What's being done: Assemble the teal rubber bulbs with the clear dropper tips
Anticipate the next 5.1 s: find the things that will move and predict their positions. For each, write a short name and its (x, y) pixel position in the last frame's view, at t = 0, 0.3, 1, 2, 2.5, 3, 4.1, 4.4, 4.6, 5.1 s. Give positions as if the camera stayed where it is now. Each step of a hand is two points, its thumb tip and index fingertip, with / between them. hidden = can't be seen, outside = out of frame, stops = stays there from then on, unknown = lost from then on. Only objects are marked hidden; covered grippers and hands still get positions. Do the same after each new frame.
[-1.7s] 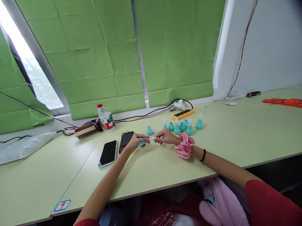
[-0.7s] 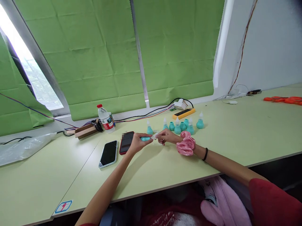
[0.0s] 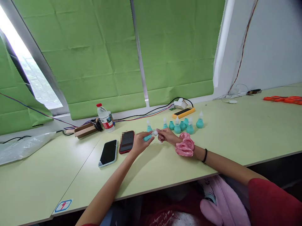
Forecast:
teal rubber bulb: (147, 137) (150, 139) (140, 132) stops
clear dropper tip: (155, 133) (155, 133) (138, 127) (140, 123) stops
left hand: (154, 138)/(153, 133) (154, 138)/(154, 131) (140, 129)/(140, 126) (153, 143)/(150, 135) (149, 140)/(153, 136) (153, 143)/(157, 142) (150, 144)/(154, 142) (153, 142)/(154, 140) (155, 141)/(154, 138) (154, 140)/(153, 138)
right hand: (157, 130)/(159, 137) (157, 130)/(160, 137) (155, 142)/(153, 133) (154, 142)/(151, 133) (156, 143)/(153, 137) (161, 142)/(157, 136) (157, 143)/(158, 141) (157, 141)/(158, 139) (157, 138)/(156, 136) (157, 139)/(156, 134)

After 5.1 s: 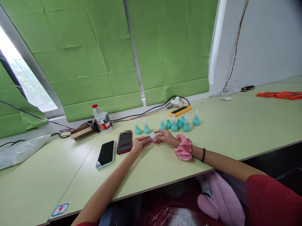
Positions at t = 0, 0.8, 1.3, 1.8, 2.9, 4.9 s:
teal rubber bulb: (168, 124) (168, 124) (168, 124) (168, 124) (168, 124) (165, 106)
clear dropper tip: (153, 136) (154, 138) (154, 138) (153, 139) (153, 141) (147, 138)
right hand: (154, 138)/(153, 133) (154, 139)/(153, 135) (154, 139)/(154, 135) (154, 140)/(154, 136) (154, 145)/(154, 140) (164, 107)/(164, 110)

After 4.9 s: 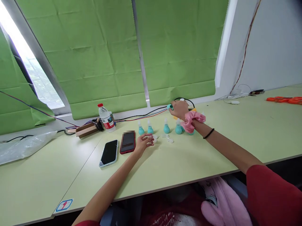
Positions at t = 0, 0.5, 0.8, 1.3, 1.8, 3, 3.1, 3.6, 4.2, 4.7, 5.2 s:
teal rubber bulb: (170, 107) (153, 149) (153, 142) (160, 138) (161, 139) (163, 141) (161, 138) (162, 138) stops
clear dropper tip: (151, 139) (151, 140) (148, 135) (152, 138) (154, 139) (154, 140) (153, 135) (155, 134) (154, 140) stops
left hand: (152, 136)/(152, 136) (151, 136)/(151, 135) (146, 133)/(149, 133) (150, 135)/(152, 136) (154, 140)/(156, 139) (157, 143)/(158, 138) (151, 136)/(153, 133) (147, 141)/(147, 141) (145, 143)/(145, 140) (151, 139)/(152, 137) (151, 139)/(154, 137)
right hand: (169, 108)/(169, 111) (154, 150)/(152, 146) (154, 147)/(150, 139) (160, 142)/(156, 138) (160, 142)/(158, 139) (158, 145)/(158, 146) (157, 142)/(157, 142) (157, 140)/(158, 141) (156, 145)/(158, 145) (157, 144)/(157, 143) (158, 144)/(158, 143)

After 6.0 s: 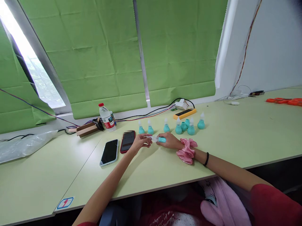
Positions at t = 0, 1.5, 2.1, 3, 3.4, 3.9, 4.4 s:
teal rubber bulb: (162, 139) (161, 142) (162, 143) (161, 145) stops
clear dropper tip: (154, 139) (154, 141) (155, 142) (154, 143) (154, 144) stops
left hand: (152, 139)/(152, 137) (154, 144)/(154, 139) (154, 145)/(155, 140) (152, 145)/(153, 142) (154, 148)/(154, 146) stops

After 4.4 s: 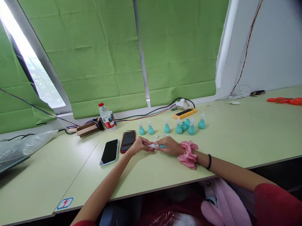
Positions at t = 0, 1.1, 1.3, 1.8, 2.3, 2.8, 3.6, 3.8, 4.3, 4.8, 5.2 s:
teal rubber bulb: (162, 146) (163, 141) (163, 136) (169, 127) (169, 133) (168, 131) (176, 137) (178, 138) (176, 142) (175, 146) (173, 117)
clear dropper tip: (155, 146) (155, 140) (155, 134) (165, 122) (169, 124) hidden hidden hidden hidden hidden (162, 112)
left hand: (153, 149)/(154, 146) (155, 143)/(156, 138) (152, 135)/(152, 129) (159, 147)/(160, 139) (158, 144)/(159, 137) (155, 143)/(157, 141) (155, 142)/(156, 142) (154, 143)/(156, 142) (155, 144)/(157, 143) stops
right hand: (156, 148)/(154, 146) (156, 142)/(155, 144) (156, 136)/(154, 136) (165, 126)/(165, 125) (169, 126)/(168, 119) (165, 129)/(162, 129) (165, 143)/(160, 143) (159, 143)/(156, 142) (163, 141)/(160, 138) (176, 151)/(178, 142) (176, 124)/(170, 114)

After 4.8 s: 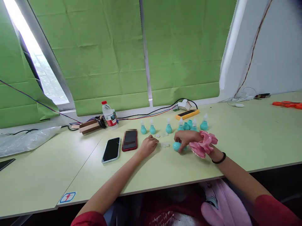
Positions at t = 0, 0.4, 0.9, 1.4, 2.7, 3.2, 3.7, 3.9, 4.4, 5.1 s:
teal rubber bulb: (177, 146) (177, 116) (176, 125) (174, 135) stops
clear dropper tip: hidden (165, 112) (174, 116) (174, 127) stops
clear dropper tip: (165, 145) (165, 145) (165, 145) (165, 145) (160, 144) (159, 140) stops
left hand: (156, 144)/(159, 143) (155, 144)/(159, 143) (155, 144)/(159, 143) (155, 144)/(158, 143) (154, 142)/(157, 142) (156, 141)/(158, 136) (156, 142)/(158, 139) stops
right hand: (178, 151)/(180, 142) (180, 124)/(173, 114) (172, 126)/(172, 125) (179, 141)/(172, 131) (159, 146)/(157, 144) (159, 143)/(159, 140) stops

